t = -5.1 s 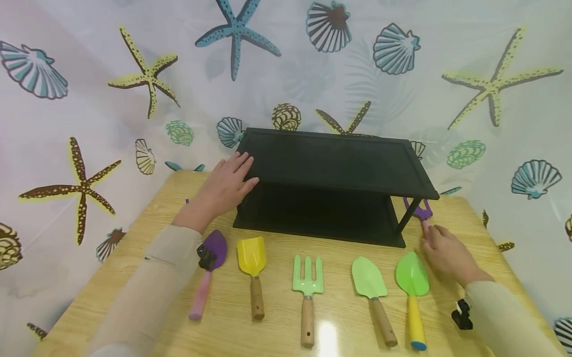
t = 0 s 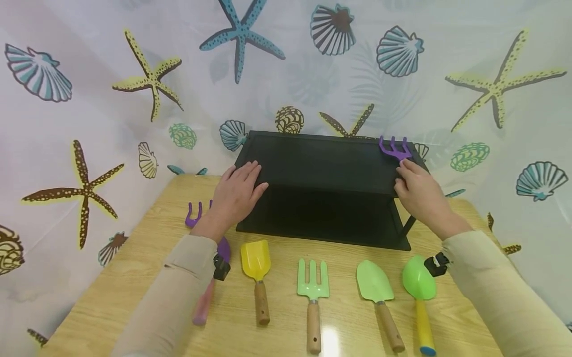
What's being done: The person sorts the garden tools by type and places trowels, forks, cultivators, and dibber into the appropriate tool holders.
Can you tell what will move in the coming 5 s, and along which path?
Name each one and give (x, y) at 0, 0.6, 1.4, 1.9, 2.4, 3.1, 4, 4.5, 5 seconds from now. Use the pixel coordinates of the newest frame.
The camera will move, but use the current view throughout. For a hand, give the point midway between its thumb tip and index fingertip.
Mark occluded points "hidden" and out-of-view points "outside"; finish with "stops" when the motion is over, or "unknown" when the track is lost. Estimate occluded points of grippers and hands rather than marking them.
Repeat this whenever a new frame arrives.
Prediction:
green trowel with yellow handle: (420, 301) (420, 301) (420, 301) (420, 301) (420, 301) (423, 297) (425, 288) (411, 263) (398, 241)
right hand: (393, 173) (407, 180) (433, 223) (422, 266) (408, 300) (418, 308) (422, 296) (408, 271) (395, 248)

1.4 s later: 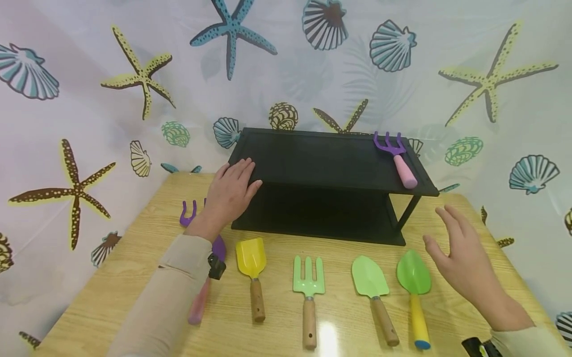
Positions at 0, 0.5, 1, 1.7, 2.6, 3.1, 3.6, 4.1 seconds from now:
green trowel with yellow handle: (415, 296) (415, 296) (415, 296) (417, 292) (419, 283) (404, 258) (392, 237) (385, 226)
right hand: (426, 219) (416, 261) (402, 295) (412, 303) (415, 291) (402, 267) (390, 244) (380, 231)

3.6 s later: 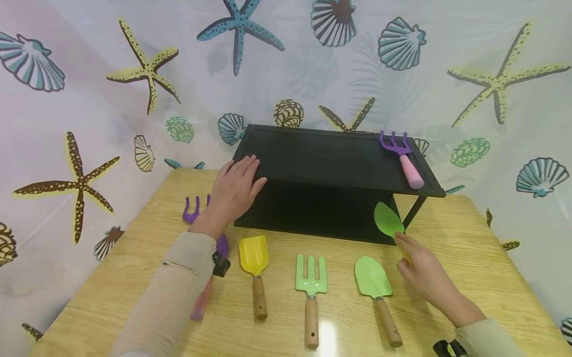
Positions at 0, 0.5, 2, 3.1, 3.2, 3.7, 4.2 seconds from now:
green trowel with yellow handle: (398, 237) (390, 226) (375, 211) stops
right hand: (395, 244) (385, 231) (368, 218) (376, 222) (378, 224) (387, 240) (396, 263)

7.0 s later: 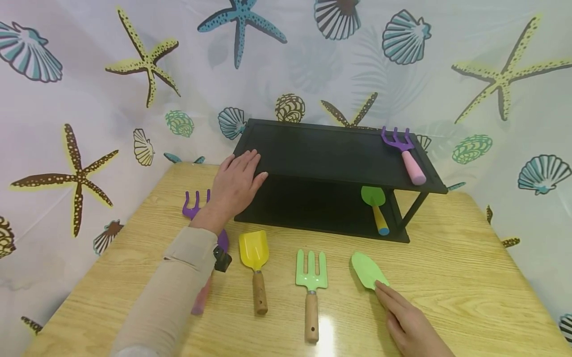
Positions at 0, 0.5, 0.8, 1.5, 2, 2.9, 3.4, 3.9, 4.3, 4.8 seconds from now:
light green trowel with wooden handle: (381, 290) (378, 273) (375, 262) (366, 240) (361, 230) (348, 214) (345, 210) (341, 208) (340, 207) (337, 204)
right hand: (378, 295) (375, 278) (372, 266) (362, 245) (356, 234) (342, 216) (337, 214) (336, 210) (332, 209) (325, 206)

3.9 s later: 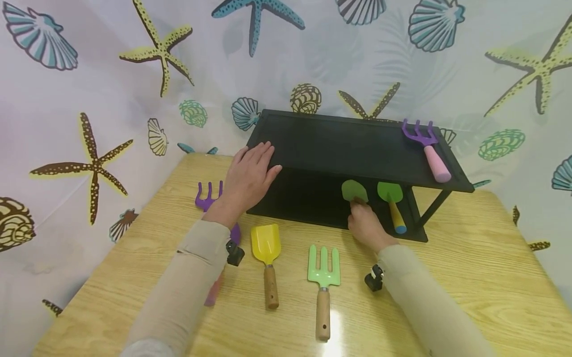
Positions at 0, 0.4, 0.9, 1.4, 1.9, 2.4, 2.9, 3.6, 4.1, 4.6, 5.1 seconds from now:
right hand: (350, 207) (346, 205) (340, 201) (348, 204) (373, 213) (431, 219) (447, 182) (434, 172) (434, 171) unknown

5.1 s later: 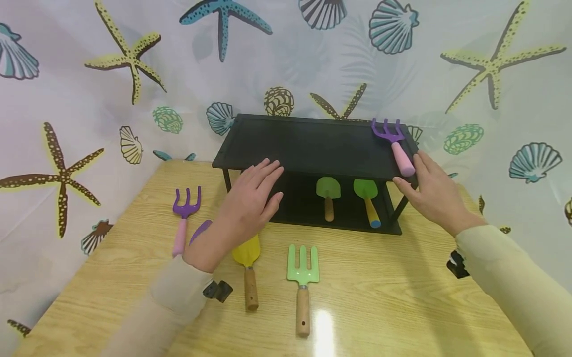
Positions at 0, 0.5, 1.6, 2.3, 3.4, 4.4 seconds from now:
light green garden fork with wooden handle: (303, 287) (303, 287) (303, 287) (303, 284) (305, 276) (318, 232)
left hand: (283, 181) (304, 217) (326, 291) (318, 297) (293, 298) (313, 243)

